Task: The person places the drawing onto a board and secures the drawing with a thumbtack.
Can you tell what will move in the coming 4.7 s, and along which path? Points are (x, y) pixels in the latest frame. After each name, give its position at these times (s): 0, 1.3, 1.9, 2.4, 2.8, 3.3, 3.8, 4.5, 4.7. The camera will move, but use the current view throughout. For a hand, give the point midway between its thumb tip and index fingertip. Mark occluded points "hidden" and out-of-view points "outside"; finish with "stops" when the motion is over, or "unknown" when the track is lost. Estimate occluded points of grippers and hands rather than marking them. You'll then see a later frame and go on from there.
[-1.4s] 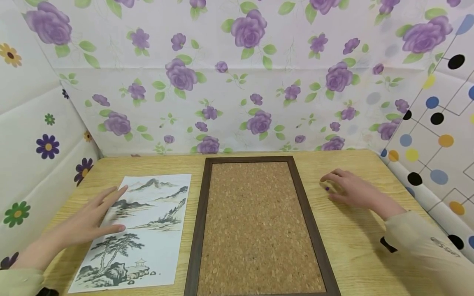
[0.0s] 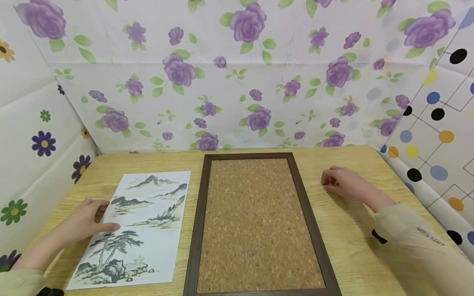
landscape drawing on white paper: (140, 224) (141, 224) (140, 223) (140, 224) (142, 224) (143, 222) (141, 213) (139, 197) (145, 191)
left hand: (116, 212) (113, 211) (107, 210) (106, 211) (106, 211) (107, 210) (109, 204) (105, 189) (110, 185)

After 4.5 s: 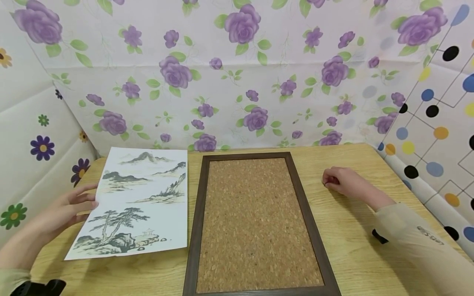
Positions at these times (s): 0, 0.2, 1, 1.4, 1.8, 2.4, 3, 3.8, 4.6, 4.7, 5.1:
landscape drawing on white paper: (138, 199) (144, 193) (180, 182) (203, 185) (223, 193) (238, 202) (248, 207) (252, 210) stops
left hand: (104, 192) (108, 188) (144, 178) (166, 178) (187, 185) (201, 189) (209, 192) (212, 202) (213, 205) stops

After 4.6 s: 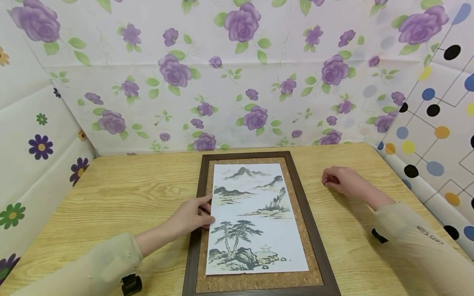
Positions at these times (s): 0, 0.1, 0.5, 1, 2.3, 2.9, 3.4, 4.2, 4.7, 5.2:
small dark thumbtack: (324, 184) (324, 184) (325, 185) (324, 184) (324, 184) (301, 166) (270, 166) (252, 169) (249, 167) (248, 166)
right hand: (320, 183) (320, 183) (320, 183) (320, 183) (320, 183) (298, 167) (268, 166) (250, 168) (247, 165) (248, 164)

